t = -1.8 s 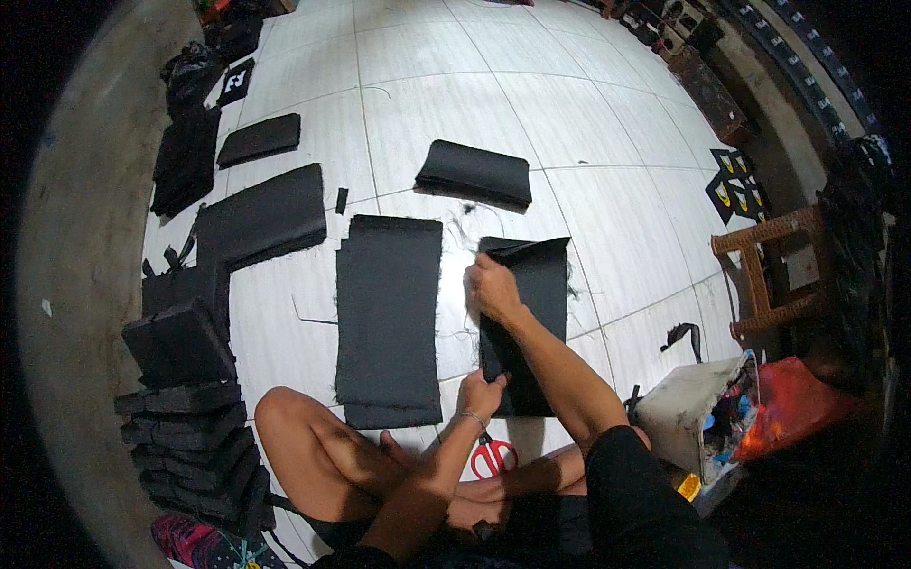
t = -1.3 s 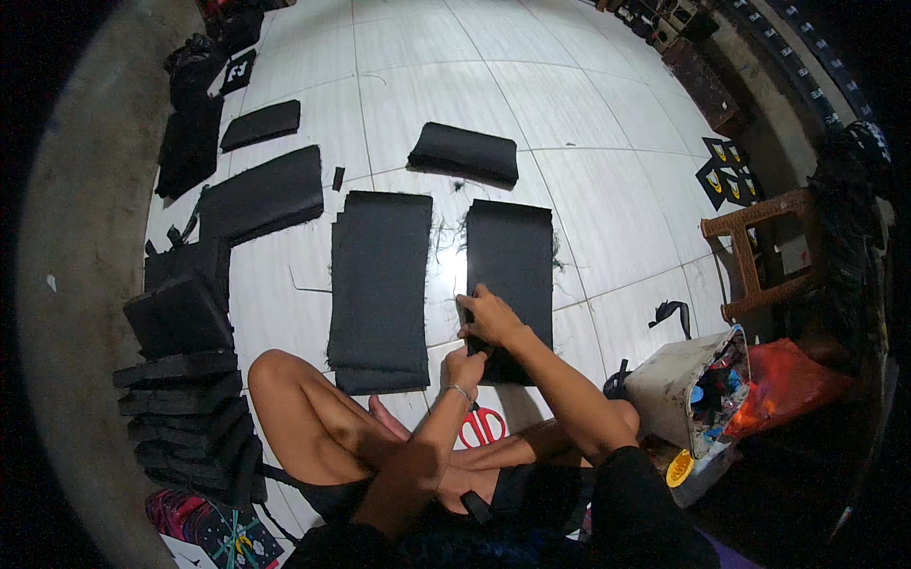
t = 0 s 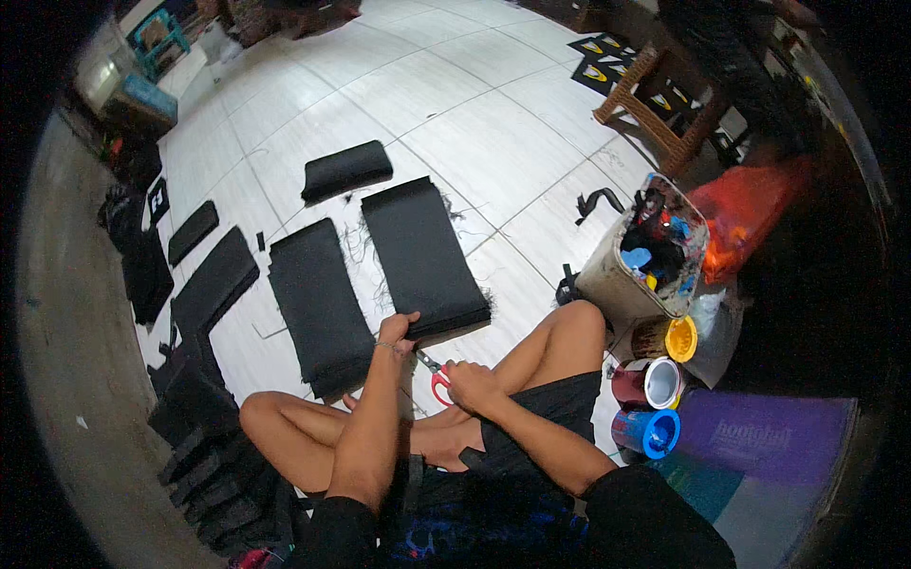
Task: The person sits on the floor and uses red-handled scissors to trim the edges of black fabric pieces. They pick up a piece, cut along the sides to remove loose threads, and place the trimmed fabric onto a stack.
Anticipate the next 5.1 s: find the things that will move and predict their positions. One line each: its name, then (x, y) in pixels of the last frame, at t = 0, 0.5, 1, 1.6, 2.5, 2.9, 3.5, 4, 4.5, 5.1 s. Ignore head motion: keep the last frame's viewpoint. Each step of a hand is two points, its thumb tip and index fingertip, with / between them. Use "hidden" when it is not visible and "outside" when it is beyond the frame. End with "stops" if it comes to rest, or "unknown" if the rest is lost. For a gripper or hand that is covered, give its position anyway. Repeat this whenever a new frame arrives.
red-handled scissors: (438, 373) (468, 350) (498, 355) (489, 362) (495, 342) (495, 361) (487, 336) (496, 354) (487, 354) (489, 349)
left hand: (416, 309)/(416, 313) (396, 307)/(393, 322) (394, 312)/(393, 311) (400, 314)/(399, 305) (401, 314)/(401, 309) (401, 316)/(400, 310) (400, 315)/(398, 308) (399, 316)/(398, 308) (394, 317)/(395, 310) (389, 316)/(391, 312)
right hand: (452, 382)/(455, 374) (459, 349)/(465, 361) (488, 356)/(487, 368) (476, 364)/(480, 370) (484, 342)/(484, 352) (487, 356)/(488, 374) (477, 332)/(481, 346) (492, 348)/(488, 365) (484, 345)/(477, 365) (480, 338)/(479, 353)

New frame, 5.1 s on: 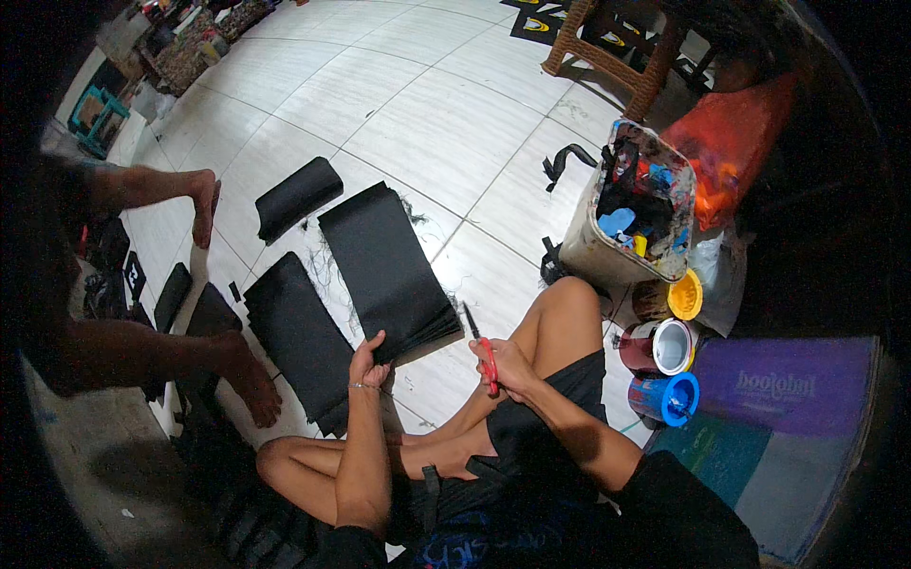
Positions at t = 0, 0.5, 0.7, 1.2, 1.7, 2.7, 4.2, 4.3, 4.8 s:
red-handled scissors: (483, 350) (481, 350) (471, 342) (473, 333) (510, 344) (475, 334) (483, 355) (480, 360) (472, 335)
right hand: (471, 341)/(475, 355) (473, 341)/(474, 360) (460, 331)/(466, 355) (462, 327)/(468, 342) (504, 333)/(496, 351) (463, 328)/(471, 343) (474, 346)/(471, 362) (469, 351)/(469, 368) (463, 324)/(464, 341)

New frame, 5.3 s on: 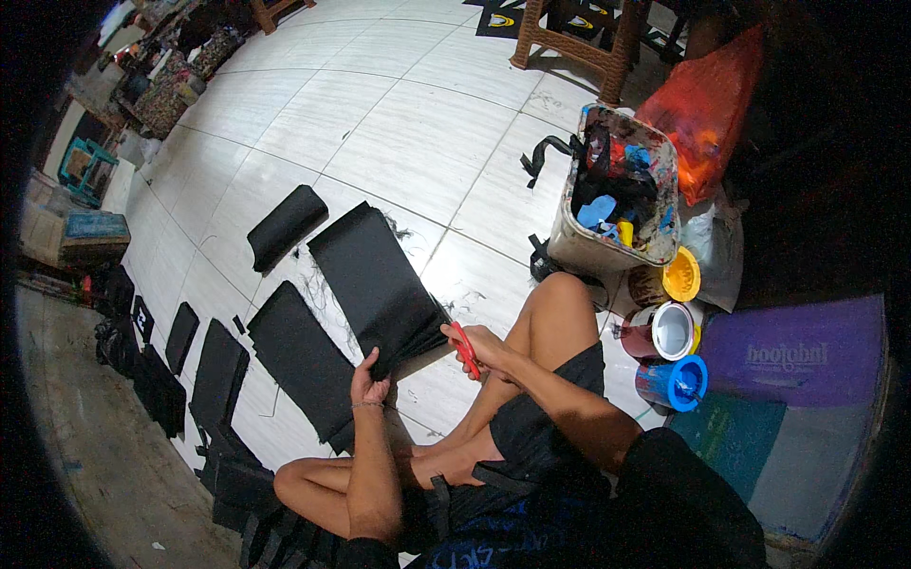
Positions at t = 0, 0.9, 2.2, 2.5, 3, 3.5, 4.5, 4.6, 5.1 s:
red-handled scissors: (458, 337) (480, 331) (466, 321) (459, 333) (455, 315) (468, 311) (418, 285) (410, 282) (451, 245)
stack of frayed black fabric pieces: (376, 286) (377, 288) (377, 287) (378, 287) (375, 288) (376, 288) (384, 304) stops
left hand: (374, 350)/(376, 349) (373, 346)/(382, 353) (376, 349)/(378, 346) (377, 349)/(378, 347) (377, 353)/(379, 350) (379, 348)/(384, 349) (421, 346)/(385, 325) (432, 337)/(399, 313) unknown
right hand: (442, 325)/(457, 348) (471, 319)/(473, 339) (453, 321)/(462, 341) (445, 328)/(465, 346) (445, 313)/(456, 330) (474, 291)/(462, 319) (409, 294)/(419, 287) (402, 286)/(409, 288) (444, 253)/(451, 248)

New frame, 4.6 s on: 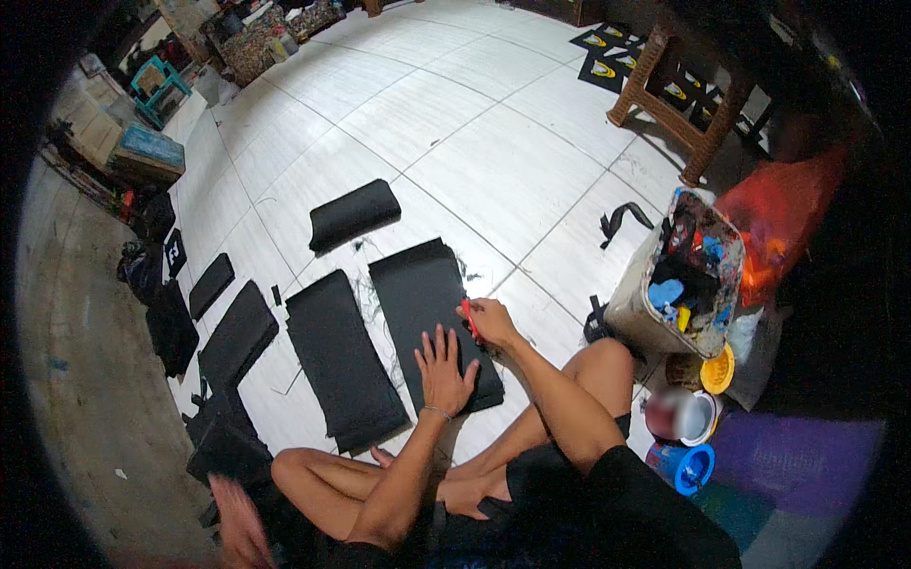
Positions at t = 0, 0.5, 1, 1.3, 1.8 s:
red-handled scissors: (467, 307) (517, 284) (484, 292) (502, 316) (484, 315)
right hand: (459, 309)/(464, 313) (509, 290)/(515, 286) (479, 289)/(481, 302) (494, 317)/(497, 320) (472, 312)/(484, 320)

